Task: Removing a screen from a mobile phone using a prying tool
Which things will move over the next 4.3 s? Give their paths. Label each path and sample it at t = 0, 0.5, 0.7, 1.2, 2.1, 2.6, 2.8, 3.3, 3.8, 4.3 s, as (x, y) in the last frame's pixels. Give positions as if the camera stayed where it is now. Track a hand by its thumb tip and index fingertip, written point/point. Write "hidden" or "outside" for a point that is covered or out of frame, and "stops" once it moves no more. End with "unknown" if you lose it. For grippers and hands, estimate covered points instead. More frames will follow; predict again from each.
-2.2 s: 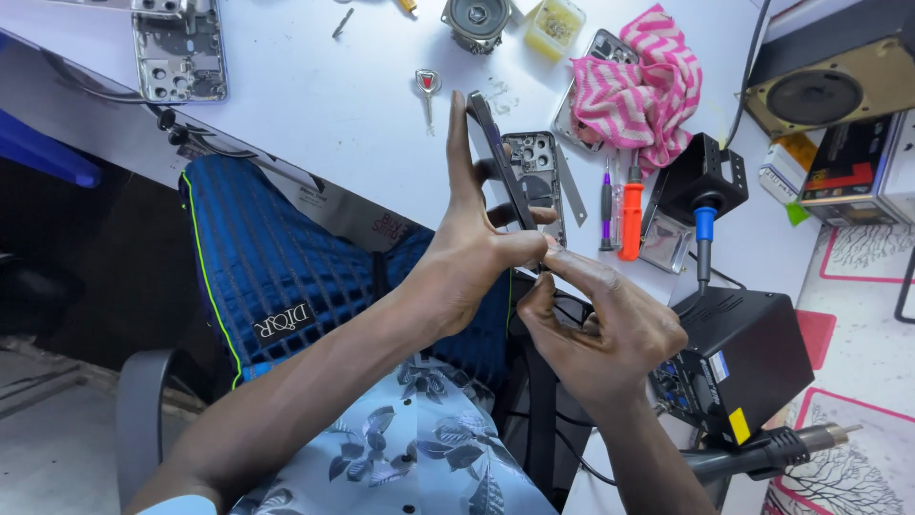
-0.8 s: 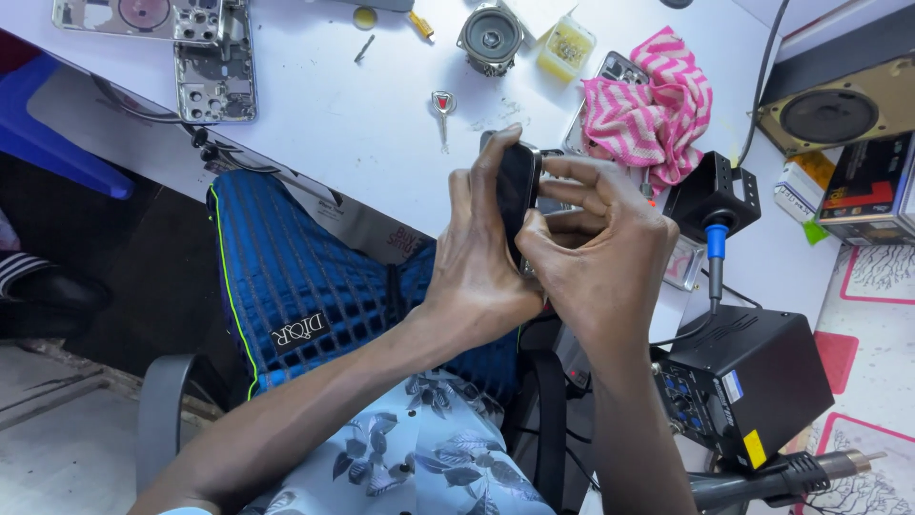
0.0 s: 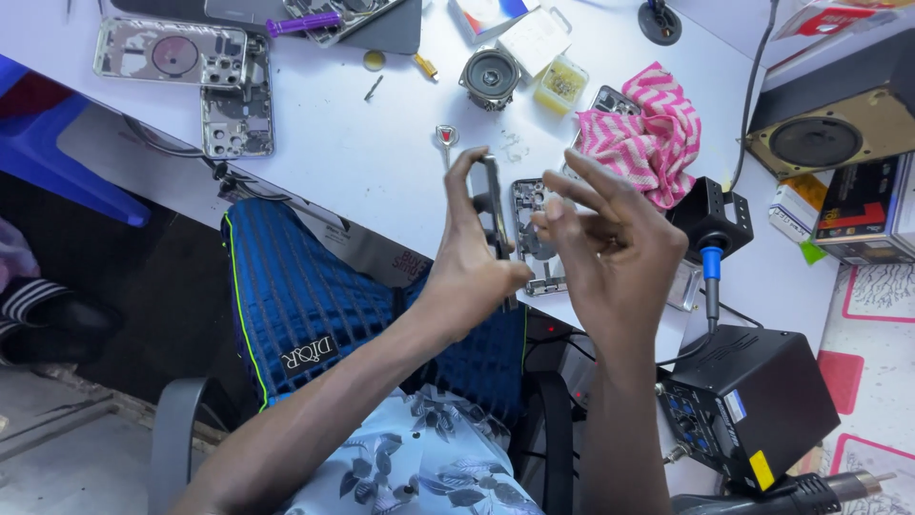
black smartphone: (497, 226) (482, 189) (480, 184) (488, 176) (500, 192) (519, 213) (522, 218) (522, 223) (525, 218) (523, 205)
left hand: (521, 269)/(489, 149) (515, 229)/(457, 150) (520, 213)/(459, 152) (549, 204)/(479, 147) (526, 184)/(476, 154) (523, 234)/(510, 211) (512, 236)/(509, 208) (519, 241)/(518, 224) (475, 260)/(462, 201) (543, 282)/(499, 205)
right hand: (549, 201)/(569, 155) (505, 270)/(532, 208) (502, 265)/(533, 231) (532, 245)/(543, 210) (534, 250)/(593, 226) (527, 243)/(579, 207) (523, 249)/(592, 214) (523, 237)/(566, 201) (518, 236)/(559, 182) (504, 216)/(540, 196)

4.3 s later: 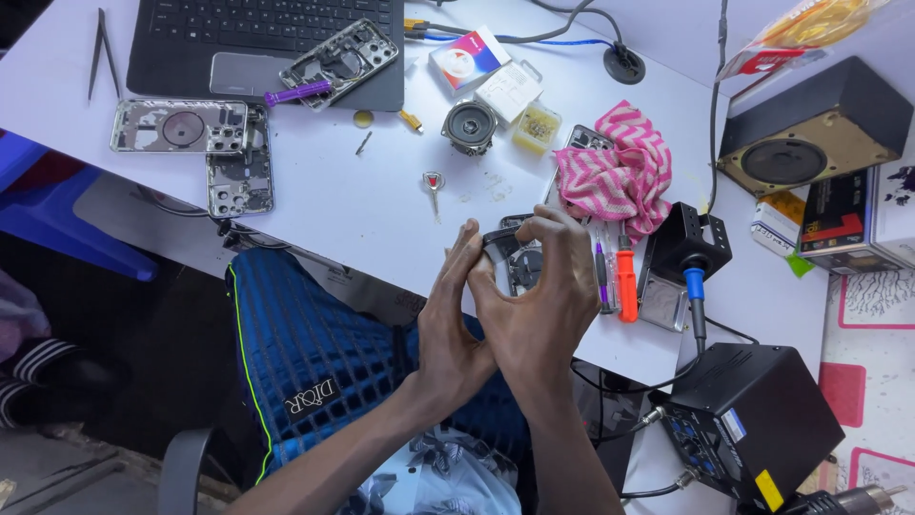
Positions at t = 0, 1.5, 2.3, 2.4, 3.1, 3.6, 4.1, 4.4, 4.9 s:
black smartphone: (502, 240) (504, 244) (513, 247) (510, 246) (514, 238) (515, 236) (506, 236) (501, 225) (492, 215)
left hand: (527, 310)/(479, 242) (527, 259)/(501, 232) (520, 258)/(505, 218) (519, 258)/(505, 219) (527, 259)/(506, 209) (531, 257)/(504, 221) (516, 257)/(488, 218) (518, 253)/(494, 202) (516, 230)/(494, 178)
right hand: (486, 252)/(516, 232) (519, 262)/(512, 230) (539, 229)/(533, 228) (540, 228)/(530, 224) (542, 242)/(547, 220) (536, 247)/(543, 236) (519, 249)/(530, 245) (518, 243)/(526, 239) (510, 248)/(511, 232)

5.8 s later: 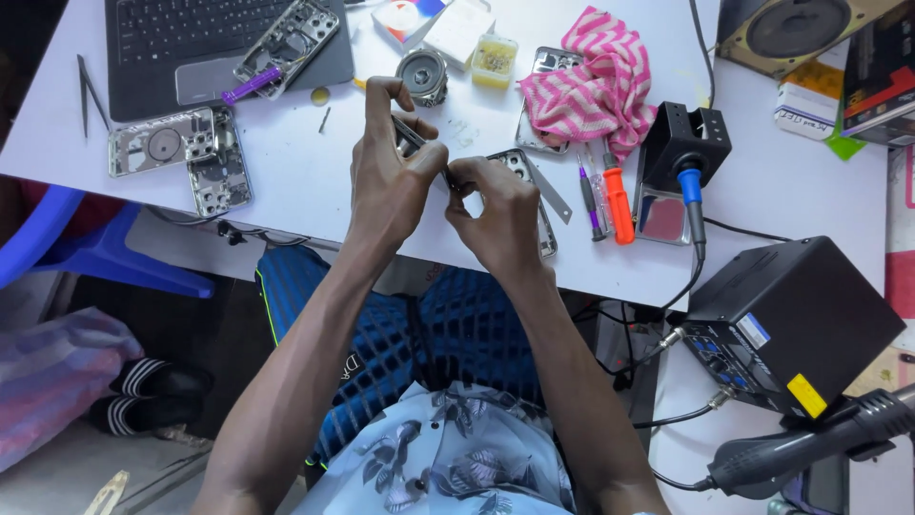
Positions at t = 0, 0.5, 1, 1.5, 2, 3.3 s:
black smartphone: (427, 153) (432, 157) (411, 168) (392, 161) (431, 179) (476, 232)
left hand: (434, 155)/(410, 113) (436, 163)/(412, 112) (394, 150)/(399, 120) (377, 153)/(365, 90) (425, 173)/(373, 82) (416, 286)/(456, 106)
right hand: (463, 196)/(449, 177) (462, 192)/(445, 175) (438, 181)/(415, 166) (439, 195)/(423, 169) (452, 224)/(452, 184) (480, 274)/(523, 163)

